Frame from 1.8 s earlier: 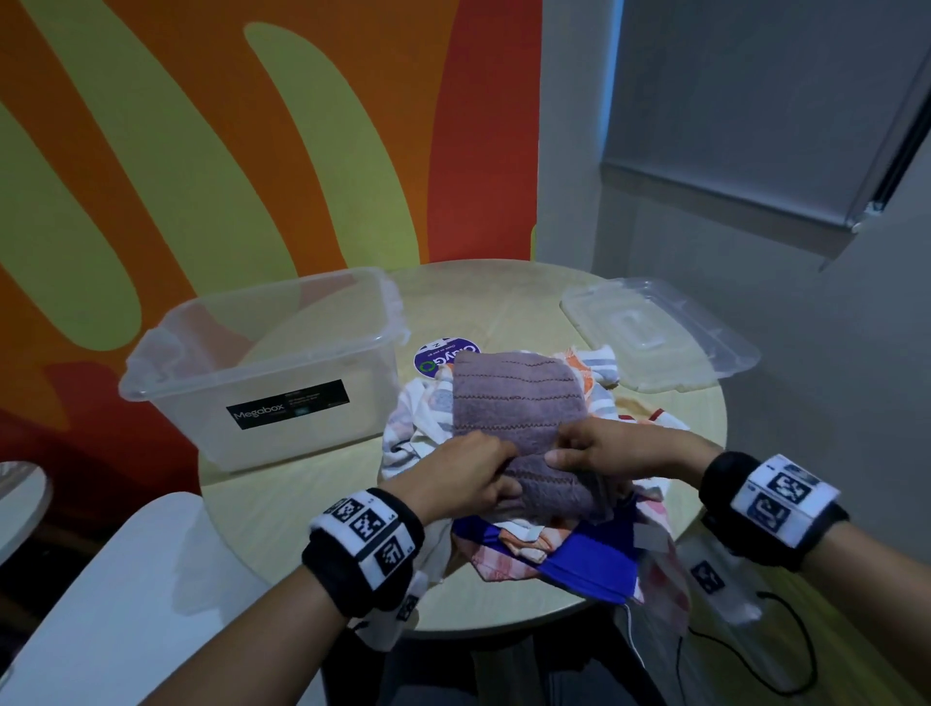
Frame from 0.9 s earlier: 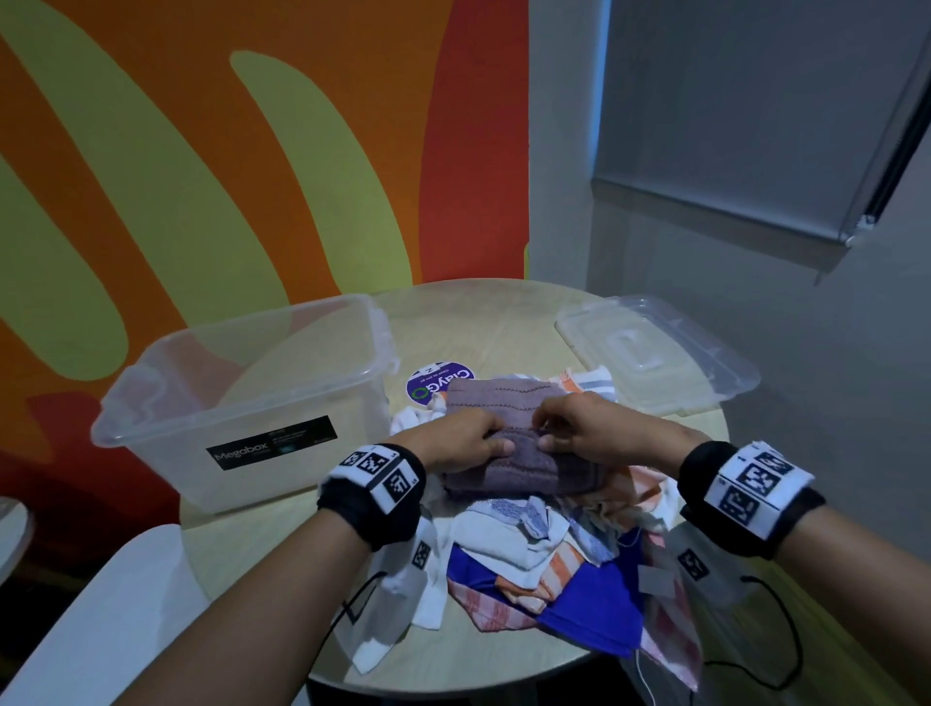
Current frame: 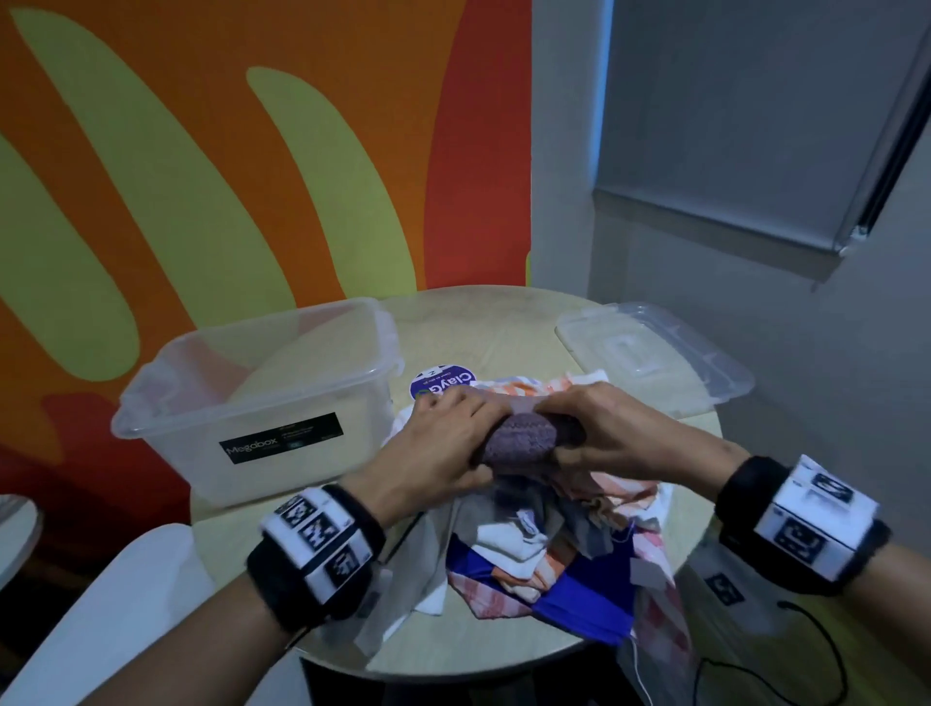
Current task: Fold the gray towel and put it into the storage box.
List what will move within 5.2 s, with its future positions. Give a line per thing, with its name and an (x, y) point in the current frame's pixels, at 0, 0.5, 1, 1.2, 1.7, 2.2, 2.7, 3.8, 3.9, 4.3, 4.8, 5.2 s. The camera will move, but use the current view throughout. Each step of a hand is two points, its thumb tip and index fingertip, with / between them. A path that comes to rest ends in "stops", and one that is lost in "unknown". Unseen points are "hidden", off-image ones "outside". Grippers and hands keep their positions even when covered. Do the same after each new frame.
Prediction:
gray-purple towel: (524, 438) (530, 480) (513, 466) (518, 466) (529, 463) (524, 451) (526, 332) (280, 301) (273, 314) (272, 382) (271, 442) (276, 465)
left hand: (485, 472)/(509, 416) (521, 476)/(499, 475) (511, 449)/(495, 459) (513, 443)/(496, 445) (498, 481)/(501, 444) (509, 462)/(497, 443) (518, 362)/(500, 370) (133, 412)/(127, 402) (149, 419)/(129, 406) (174, 408)/(148, 393) (189, 406)/(158, 396) (201, 385)/(169, 376)
right hand: (561, 454)/(563, 444) (544, 482)/(539, 486) (521, 477)/(530, 458) (538, 502)/(524, 463) (531, 465)/(532, 454) (531, 455)/(531, 441) (503, 343)/(487, 366) (247, 291)/(276, 297) (236, 309)/(268, 306) (228, 379)/(257, 369) (253, 422)/(266, 426) (233, 414)/(259, 409)

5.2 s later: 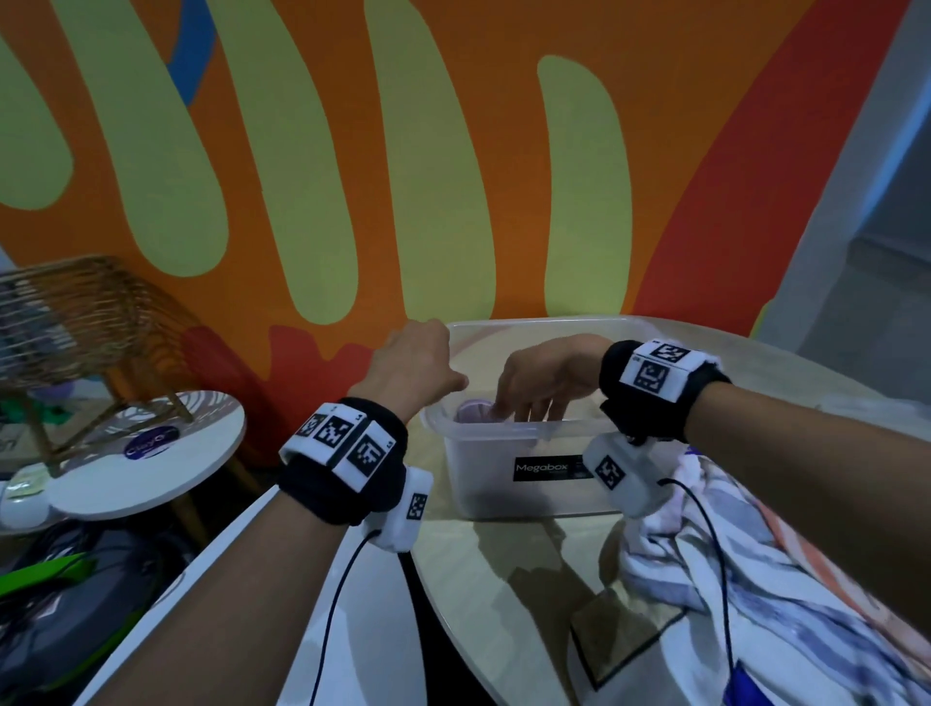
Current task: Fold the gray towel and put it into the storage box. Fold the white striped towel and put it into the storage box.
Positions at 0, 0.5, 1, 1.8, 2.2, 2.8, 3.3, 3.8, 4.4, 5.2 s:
white towel with gray stripes: (666, 546) (666, 546) (666, 546) (715, 492) (862, 462) (908, 414) (907, 393) outside (850, 410) (925, 464)
orange and white striped towel: (829, 568) (829, 568) (829, 568) (829, 568) outside outside outside stops
left hand: (471, 382)/(442, 363) (746, 476)/(740, 470) (754, 557)/(751, 557) (750, 556)/(752, 563) (864, 405)/(859, 428) (924, 427)/(877, 398) (800, 241)/(847, 268) outside (832, 123)/(804, 157) outside
right hand: (494, 422)/(510, 421) (764, 505)/(787, 516) (871, 630)/(884, 623) (798, 604)/(779, 564) (889, 478)/(913, 496) outside outside outside outside outside

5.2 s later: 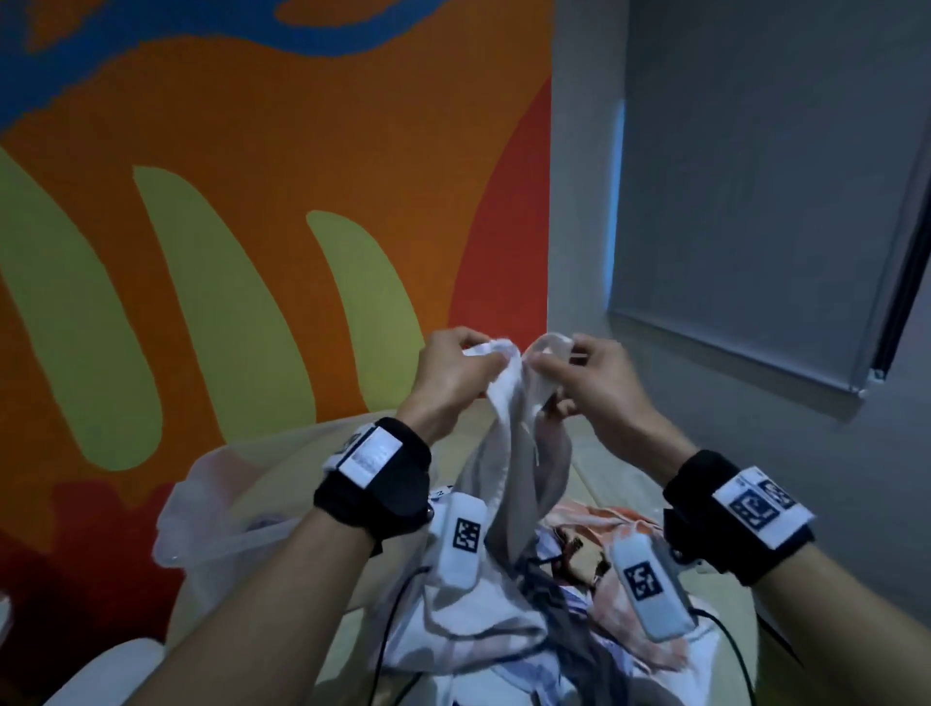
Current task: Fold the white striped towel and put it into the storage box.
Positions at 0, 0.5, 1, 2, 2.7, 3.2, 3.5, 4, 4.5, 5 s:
white towel with gray stripes: (509, 488) (502, 512) (475, 477) (506, 473) (497, 368) (497, 390) (539, 439) (563, 455) (566, 481) (564, 509)
left hand: (503, 359)/(497, 356) (512, 392)/(514, 381) (463, 325)/(484, 316) (477, 331)/(484, 333) (377, 162)/(379, 171) (480, 247)/(472, 237) (537, 387)/(548, 348) (487, 349)/(490, 348) (521, 344)/(518, 341) (524, 363)/(529, 369)
right hand: (536, 360)/(542, 373) (535, 413)/(500, 417) (513, 418)/(507, 414) (506, 401)/(506, 389) (529, 401)/(533, 416) (548, 378)/(569, 330) (527, 378)/(524, 337) (583, 391)/(585, 378) (560, 368)/(563, 333) (530, 391)/(550, 386)

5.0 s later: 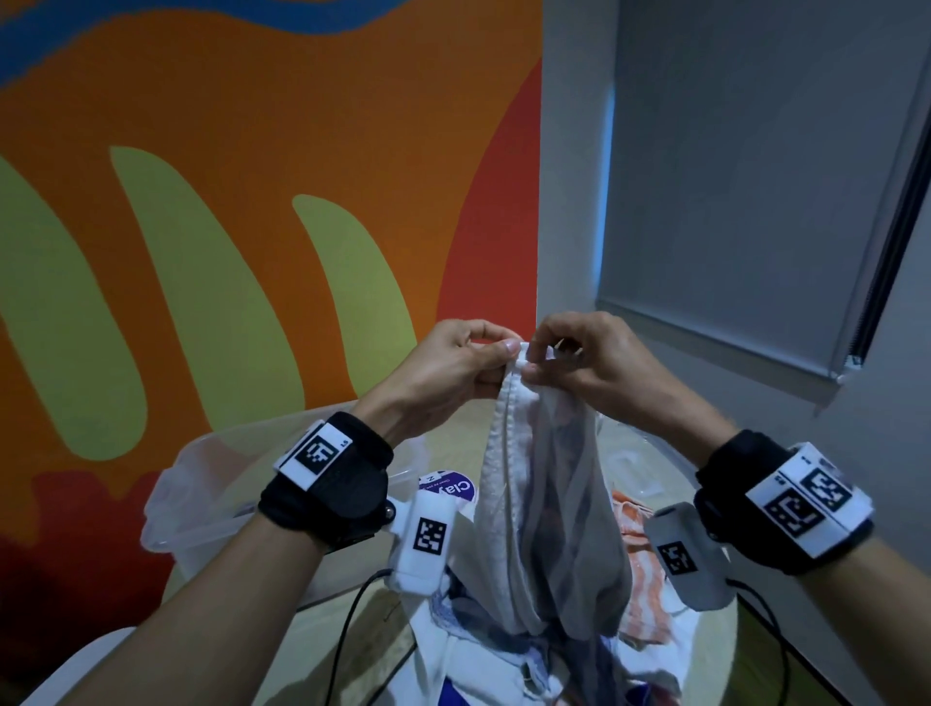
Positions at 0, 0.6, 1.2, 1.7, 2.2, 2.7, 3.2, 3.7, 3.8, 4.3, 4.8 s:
white towel with gray stripes: (553, 488) (557, 489) (572, 480) (633, 414) (547, 548) (544, 538) (534, 535) (527, 534) stops
left hand: (514, 346)/(519, 352) (541, 416)/(528, 387) (528, 414)/(529, 394) (460, 469)/(471, 461) (498, 451)/(518, 452) (459, 454)/(469, 444) (474, 412)/(467, 385) (489, 419)/(485, 411) (486, 417)/(487, 414) (485, 419)/(501, 428) (476, 428)/(492, 435)
right hand: (521, 374)/(540, 368) (537, 333)/(553, 329) (558, 383)/(570, 385) (734, 302)/(745, 303) (486, 483)/(485, 453) (508, 435)/(506, 439) (497, 456)/(509, 466) (496, 426)/(508, 426) (493, 427)/(507, 424) (496, 425)/(514, 416) (491, 440)/(512, 434)

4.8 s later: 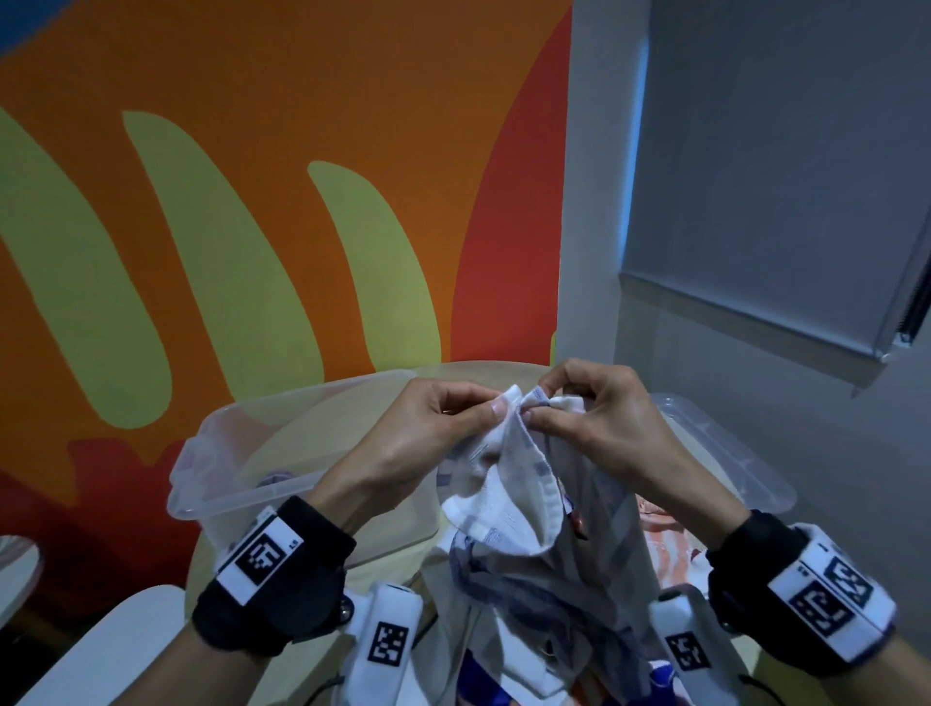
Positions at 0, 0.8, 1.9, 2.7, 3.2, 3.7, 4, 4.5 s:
white towel with gray stripes: (553, 509) (553, 521) (542, 512) (570, 487) (582, 471) (565, 512) (569, 531) (496, 478)
left hand: (503, 403)/(520, 411) (501, 428)/(514, 420) (485, 415)/(503, 416) (450, 440)/(451, 450) (464, 428)/(436, 435) (518, 423)/(512, 335) (505, 365)/(494, 349) (520, 329)/(494, 332)
right hand: (519, 416)/(541, 410) (528, 437)/(533, 430) (518, 410)/(512, 415) (569, 364)/(563, 370) (598, 342)/(597, 357) (540, 367)/(557, 394) (585, 355)/(594, 359) (564, 415)/(563, 371)

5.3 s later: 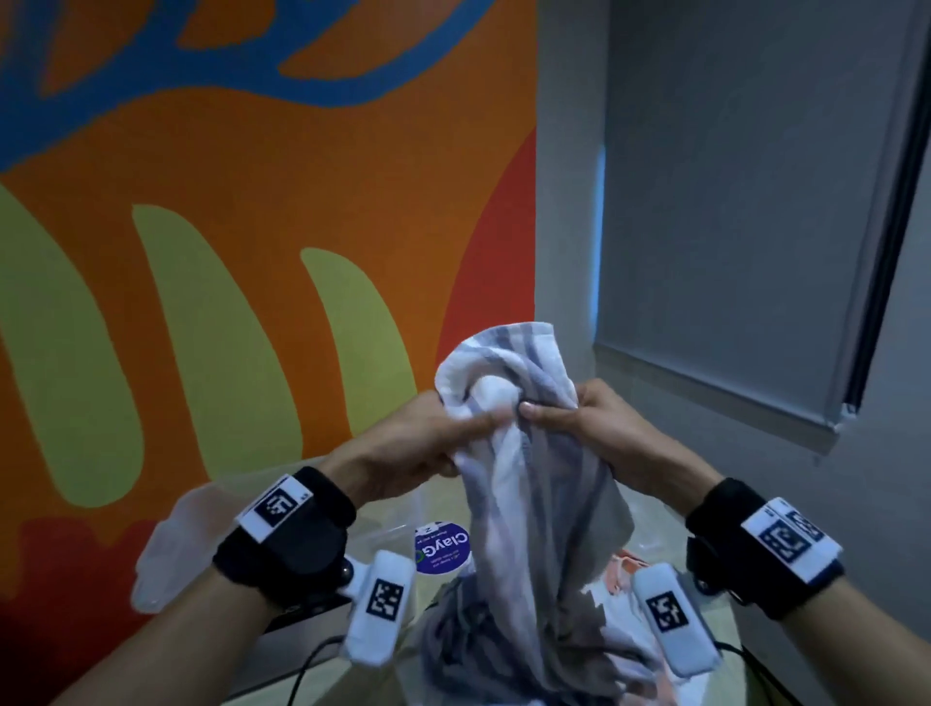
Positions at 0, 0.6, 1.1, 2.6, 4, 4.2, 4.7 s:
white towel with gray stripes: (531, 495) (518, 478) (532, 486) (500, 609) (512, 686) stops
left hand: (515, 419)/(509, 430) (476, 429)/(496, 425) (455, 500)/(471, 501) (475, 705)/(459, 684) outside outside outside
right hand: (523, 414)/(522, 426) (548, 425)/(544, 430) (565, 486)/(558, 477) (526, 684)/(542, 687) outside outside outside

